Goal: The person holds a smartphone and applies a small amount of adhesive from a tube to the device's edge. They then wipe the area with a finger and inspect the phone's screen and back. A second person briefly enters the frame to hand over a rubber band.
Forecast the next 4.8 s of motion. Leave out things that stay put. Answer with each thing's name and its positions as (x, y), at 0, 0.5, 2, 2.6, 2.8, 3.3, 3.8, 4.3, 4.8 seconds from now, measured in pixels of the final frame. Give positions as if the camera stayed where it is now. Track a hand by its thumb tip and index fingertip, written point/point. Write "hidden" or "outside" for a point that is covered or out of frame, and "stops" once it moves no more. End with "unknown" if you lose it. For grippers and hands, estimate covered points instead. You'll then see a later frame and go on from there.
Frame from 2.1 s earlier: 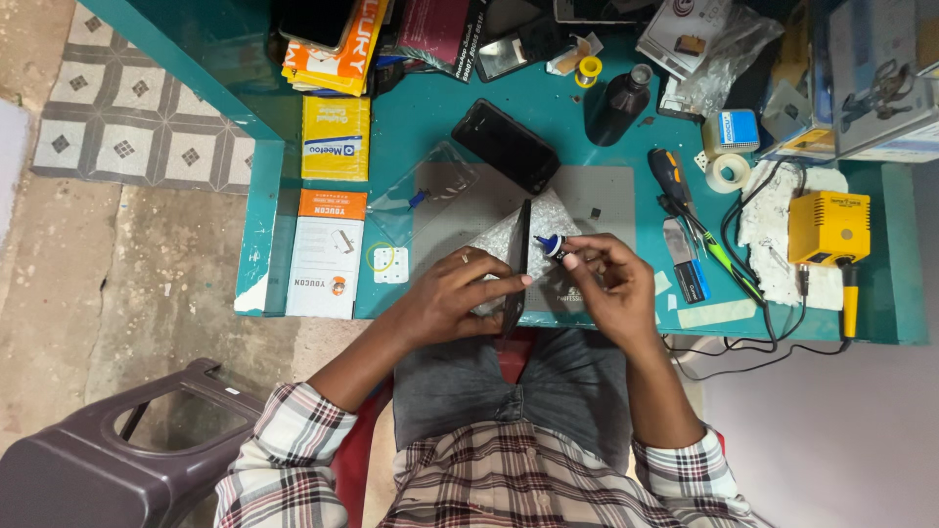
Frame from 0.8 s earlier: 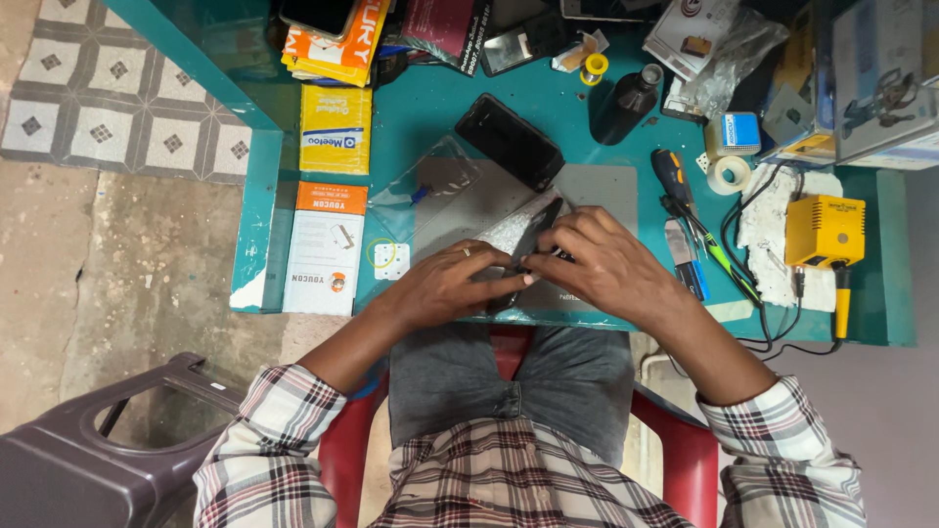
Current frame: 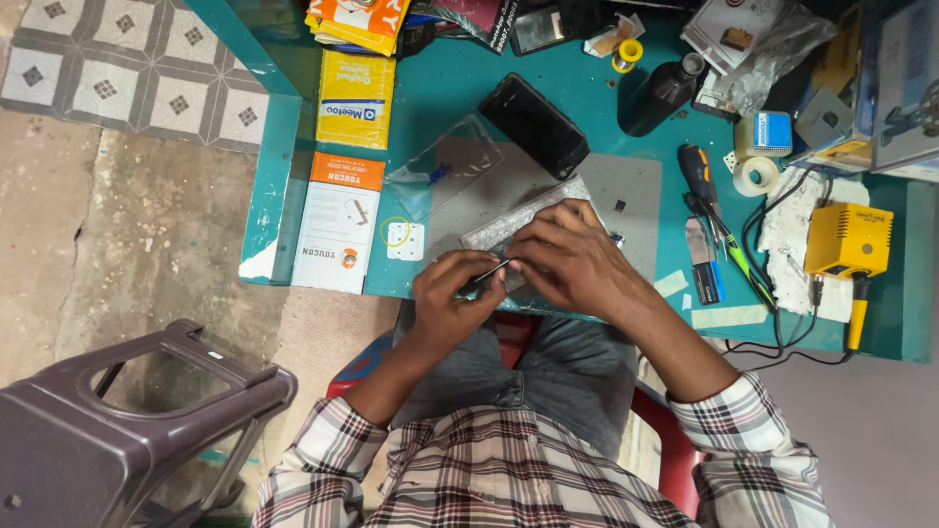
black Vivo smartphone with printed screen film: (502, 265) (498, 268) (493, 258) (496, 259) (516, 249) (567, 269) (569, 288) (561, 283) (602, 273)
left hand: (501, 272)/(494, 262) (501, 270)/(489, 273) (493, 262)/(482, 266) (498, 270)/(490, 252) (500, 263)/(500, 246) (533, 310)/(545, 289) (521, 320)/(517, 304) (516, 310)/(497, 296) (558, 296)/(544, 278)
right hand: (514, 269)/(514, 255) (510, 270)/(518, 254) (505, 260)/(506, 253) (506, 260)/(505, 252) (516, 269)/(515, 238) (571, 295)/(576, 289) (625, 333)/(777, 277) (631, 314)/(710, 243) (578, 289)/(577, 266)

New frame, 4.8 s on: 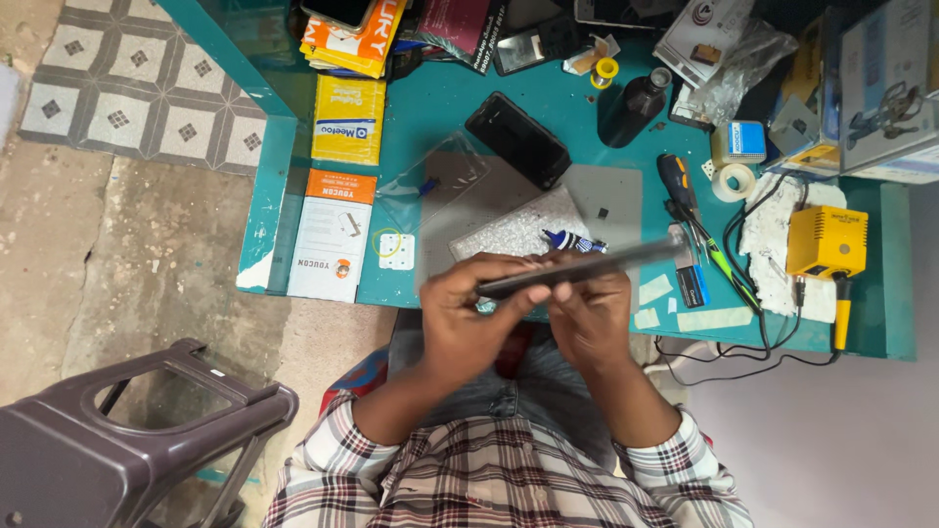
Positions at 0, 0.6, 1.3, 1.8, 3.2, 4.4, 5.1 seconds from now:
black Vivo smartphone with printed screen film: (580, 270) (616, 324) (596, 293) (576, 238) (550, 236) (553, 271) (548, 306)
left hand: (537, 292)/(524, 275) (544, 334)/(541, 322) (522, 305)/(520, 302) (520, 269)/(532, 252) (520, 265)/(542, 259) (522, 289)/(536, 272) (518, 293)/(527, 277)
right hand: (558, 287)/(557, 265) (599, 317)/(592, 311) (564, 310)/(571, 294) (563, 307)/(567, 262) (541, 342)/(561, 272) (541, 326)/(560, 307) (547, 332)/(562, 318)

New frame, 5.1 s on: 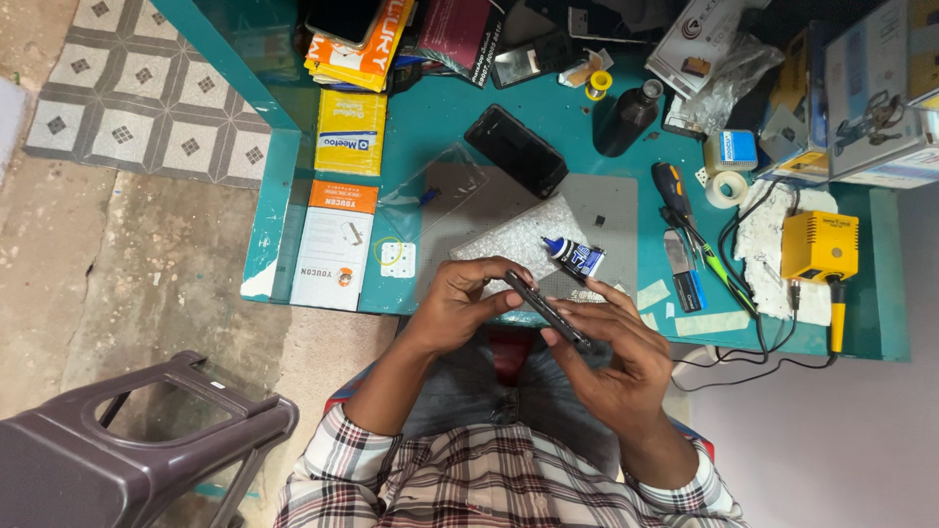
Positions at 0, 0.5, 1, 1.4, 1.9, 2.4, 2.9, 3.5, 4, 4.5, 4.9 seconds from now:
black Vivo smartphone with printed screen film: (549, 311) (543, 287) (488, 248) (463, 216) (475, 219) (524, 244) (521, 279) (518, 282) (526, 279) (529, 278) (532, 272)
left hand: (519, 300)/(527, 284) (530, 302)/(516, 234) (463, 246)/(506, 232) (403, 202)/(476, 179) (416, 205)/(486, 186) (467, 221)/(551, 217) (458, 262)/(556, 254) (458, 272)/(555, 255) (468, 268)/(553, 249) (471, 267)/(561, 253) (472, 262)/(561, 243)
right hand: (548, 336)/(562, 322) (544, 317)/(557, 305) (499, 329)/(513, 273) (635, 289)/(638, 245) (623, 290)/(624, 249) (656, 294)/(648, 251) (653, 282)/(637, 251) (643, 279)/(626, 251) (622, 364)/(599, 289) (578, 366)/(590, 275) (530, 394)/(516, 339)

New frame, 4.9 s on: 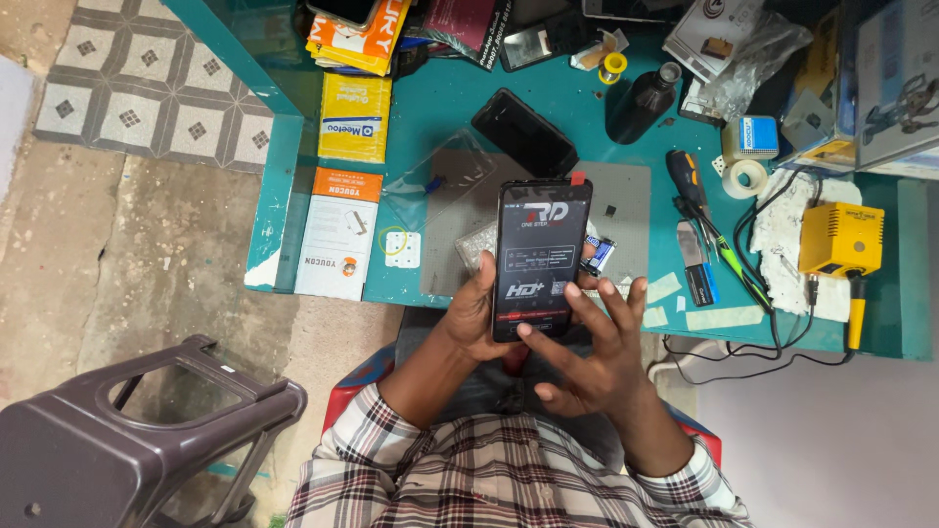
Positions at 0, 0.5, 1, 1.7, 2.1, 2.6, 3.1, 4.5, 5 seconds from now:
black Vivo smartphone with printed screen film: (540, 261) (536, 256) (537, 259) (467, 269) (476, 303) (519, 273) (537, 265) (496, 228) (496, 228)
blue and white adhesive tube: (597, 254) (597, 254) (597, 254) (597, 254) (597, 254) (597, 254) (597, 254) (535, 236) (534, 242)
left hand: (479, 250)/(570, 231) (473, 251)/(566, 223) (474, 252)/(568, 230) (412, 269)/(485, 230) (428, 292)/(498, 273) (485, 257)/(538, 253) (510, 233)/(554, 245) (470, 331)/(444, 301) (491, 362)/(483, 342)
right hand: (536, 385)/(523, 329) (554, 395)/(538, 348) (547, 381)/(534, 332) (637, 309)/(628, 271) (629, 293)/(622, 271) (633, 314)/(628, 297) (639, 310)/(633, 293) (558, 226)/(576, 201) (547, 240)/(564, 198)

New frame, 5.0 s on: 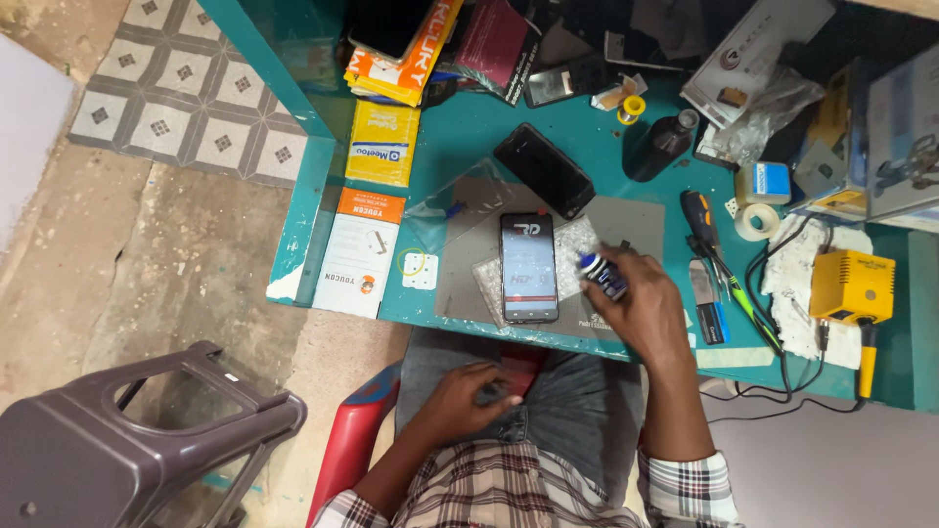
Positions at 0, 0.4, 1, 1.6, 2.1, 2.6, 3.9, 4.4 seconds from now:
blue and white adhesive tube: (603, 276) (473, 331) (453, 338) (657, 307) (675, 305) (665, 306) (653, 306) (654, 306)
small blue tube cap: (453, 208) (453, 208) (520, 210) (780, 270) (810, 253) (782, 259) (773, 255) (775, 252)
left hand: (514, 402)/(506, 382) (475, 328)/(474, 296) (481, 340)/(470, 333) (604, 343)/(590, 327) (608, 347)/(598, 331) (605, 347)/(596, 331) stops
right hand: (583, 287)/(602, 250) (496, 270)/(499, 247) (523, 234)/(536, 217) (627, 329)/(646, 307) (634, 330)/(653, 321) stops

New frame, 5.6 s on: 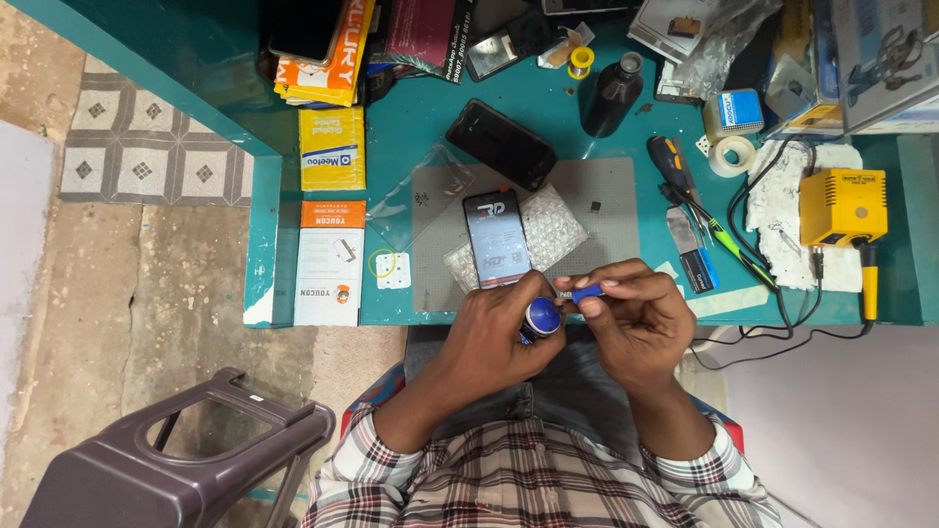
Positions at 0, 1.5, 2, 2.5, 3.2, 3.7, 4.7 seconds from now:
blue and white adhesive tube: (538, 320) (538, 317) (539, 313) (531, 299) (527, 320) (518, 316) (412, 195)
small blue tube cap: (585, 292) (578, 293) (559, 297) (538, 287) (529, 316) (516, 312) (413, 161)
left hand: (559, 327)/(541, 311) (553, 325)/(541, 305) (554, 325)/(540, 299) (551, 312)/(533, 287) (544, 331)/(530, 297) (532, 325)/(514, 302) (497, 253)/(474, 235)
right hand: (587, 300)/(606, 287) (574, 305)/(597, 292) (561, 307)/(577, 291) (551, 296)/(557, 287) (539, 315)/(541, 306) (525, 313)/(530, 306) (546, 257)/(548, 237)

